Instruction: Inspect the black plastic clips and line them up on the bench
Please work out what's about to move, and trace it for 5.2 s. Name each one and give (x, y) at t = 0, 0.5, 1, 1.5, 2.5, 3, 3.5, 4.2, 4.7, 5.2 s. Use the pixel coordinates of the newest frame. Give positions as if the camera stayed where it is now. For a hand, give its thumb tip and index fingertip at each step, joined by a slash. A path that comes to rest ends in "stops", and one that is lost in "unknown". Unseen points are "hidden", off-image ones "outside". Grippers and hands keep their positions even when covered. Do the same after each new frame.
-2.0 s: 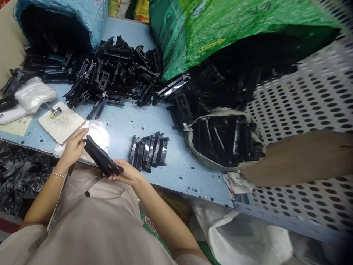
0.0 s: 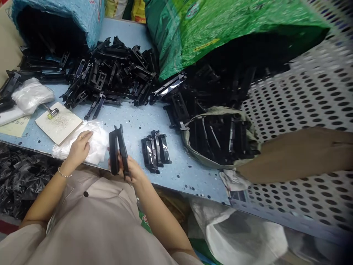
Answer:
pair of black plastic clips: (118, 152) (81, 156) hidden hidden hidden hidden hidden hidden hidden hidden
pair of black plastic clips: (150, 153) (150, 153) (150, 153) (133, 148) (99, 150) hidden hidden hidden hidden hidden
pair of black plastic clips: (162, 149) (162, 149) (162, 149) (162, 149) (162, 149) (162, 147) (131, 143) (116, 150) (66, 171) hidden
left hand: (87, 143)/(94, 133) (84, 183)/(93, 170) (49, 162)/(47, 161) (98, 142)/(99, 145) (96, 167)/(109, 154) unknown
right hand: (114, 156)/(110, 156) (91, 169)/(85, 158) (152, 148)/(141, 142) (135, 152)/(130, 148) (100, 157)/(99, 160) (159, 147)/(162, 140) (131, 151)/(127, 148) (113, 159)/(110, 160) (82, 176)/(77, 173) (99, 111)/(99, 110)

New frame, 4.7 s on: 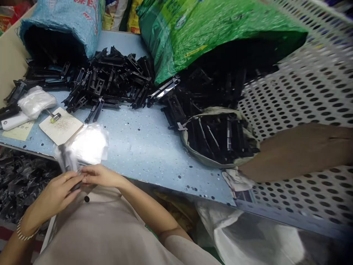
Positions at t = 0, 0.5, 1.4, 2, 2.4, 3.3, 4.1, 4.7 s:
black plastic clip: (95, 110) (99, 110) (114, 146) (111, 148) (112, 143) (148, 157) (148, 157) hidden
black plastic clip: hidden hidden hidden hidden hidden (112, 110) (112, 147) (117, 143)
left hand: (76, 188)/(84, 175) (68, 190)/(63, 197) (120, 150)/(111, 130) unknown
right hand: (84, 176)/(79, 174) (100, 115)/(99, 114) (124, 133)/(120, 142) (120, 135)/(120, 140) (121, 135)/(117, 145) (117, 120)/(121, 122) (120, 134)/(116, 131) (116, 150)/(119, 152)

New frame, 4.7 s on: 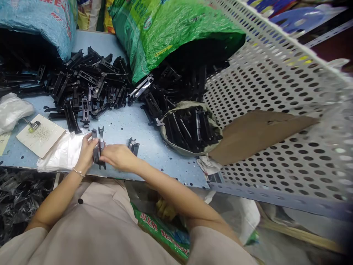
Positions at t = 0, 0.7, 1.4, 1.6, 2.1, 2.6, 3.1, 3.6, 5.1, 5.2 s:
black plastic clip: (99, 147) (114, 162) (114, 162) (114, 162) hidden hidden hidden hidden hidden hidden
black plastic clip: (85, 112) (85, 112) (84, 122) (89, 144) (90, 148) (108, 157) (111, 157) hidden hidden hidden
black plastic clip: hidden hidden hidden hidden hidden (93, 106) (102, 140) (91, 142) hidden hidden
left hand: (100, 138)/(97, 136) (85, 126)/(90, 130) (84, 136)/(89, 135) (86, 135)/(94, 133) (95, 139)/(94, 135) (108, 149)/(106, 144) (105, 141)/(106, 139) (94, 136)/(98, 137) (97, 150)/(97, 141) (96, 143)/(97, 137)
right hand: (98, 155)/(103, 155) (99, 124)/(95, 118) (88, 124)/(86, 116) (102, 145)/(99, 147) (98, 148)/(99, 154) (100, 115)/(95, 111) (114, 124)/(108, 123) (99, 147)/(100, 148) unknown

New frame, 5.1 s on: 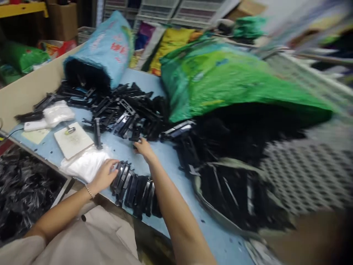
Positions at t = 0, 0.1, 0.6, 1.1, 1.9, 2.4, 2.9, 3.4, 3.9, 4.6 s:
black plastic clip: hidden (141, 141) (115, 157) (110, 161) hidden hidden hidden hidden hidden hidden
pair of black plastic clips: hidden hidden hidden hidden (127, 168) (132, 165) (127, 159) (102, 168) (16, 214) hidden
pair of black plastic clips: hidden hidden hidden hidden (143, 175) (143, 175) (143, 175) (143, 175) (128, 174) (136, 165)
left hand: (118, 170)/(120, 162) (120, 162)/(121, 157) (120, 157)/(120, 147) (117, 157)/(119, 148) (122, 163)/(123, 156) (108, 165)/(104, 164) (95, 162)/(105, 157) (96, 191)/(114, 179) (29, 202)/(31, 203) (108, 164)/(108, 167)

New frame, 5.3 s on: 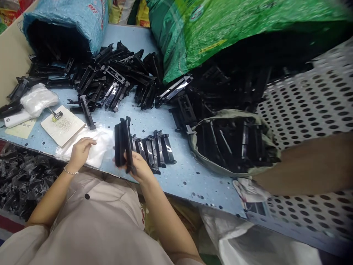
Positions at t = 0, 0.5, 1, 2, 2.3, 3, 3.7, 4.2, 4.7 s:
pair of black plastic clips: (124, 144) (94, 149) hidden hidden hidden hidden hidden hidden hidden
pair of black plastic clips: (140, 149) (140, 149) (137, 154) (114, 142) (106, 160) hidden hidden hidden hidden
pair of black plastic clips: (153, 152) (153, 152) (153, 152) (153, 152) (153, 152) (153, 155) (138, 153) (113, 143) (106, 164)
left hand: (90, 144)/(95, 142) (99, 179)/(108, 165) unknown
right hand: (121, 152)/(116, 152) (98, 163)/(95, 164) (141, 157)/(144, 156) (116, 147)/(115, 147) (113, 162)/(109, 165) (157, 149)/(149, 139) (139, 154)/(133, 152) (114, 146)/(109, 148) (106, 161)/(103, 168)

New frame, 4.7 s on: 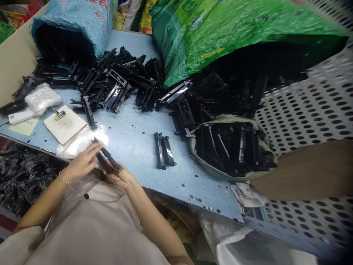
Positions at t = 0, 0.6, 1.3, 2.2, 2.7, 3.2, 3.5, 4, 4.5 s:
pair of black plastic clips: (164, 150) (164, 150) (125, 146) (100, 164) (88, 151) hidden hidden hidden hidden
black plastic clip: (89, 113) (89, 113) (89, 113) (89, 113) (89, 113) (89, 109) (87, 126) (113, 149) (126, 140)
left hand: (95, 160)/(105, 145) (50, 195)/(45, 194) (98, 146)/(95, 148) (83, 149)/(90, 135) (98, 181)/(108, 167) (62, 198)/(58, 195) (90, 141)/(85, 127) (119, 141)/(116, 132) (129, 137)/(128, 139)
right hand: (106, 160)/(103, 167) (165, 154)/(166, 150) (121, 158)/(118, 156) (103, 172)/(101, 173) (94, 168)/(92, 166) (92, 116)/(93, 116) (98, 137)/(96, 129) (119, 135)/(120, 134) (122, 123)/(123, 128)

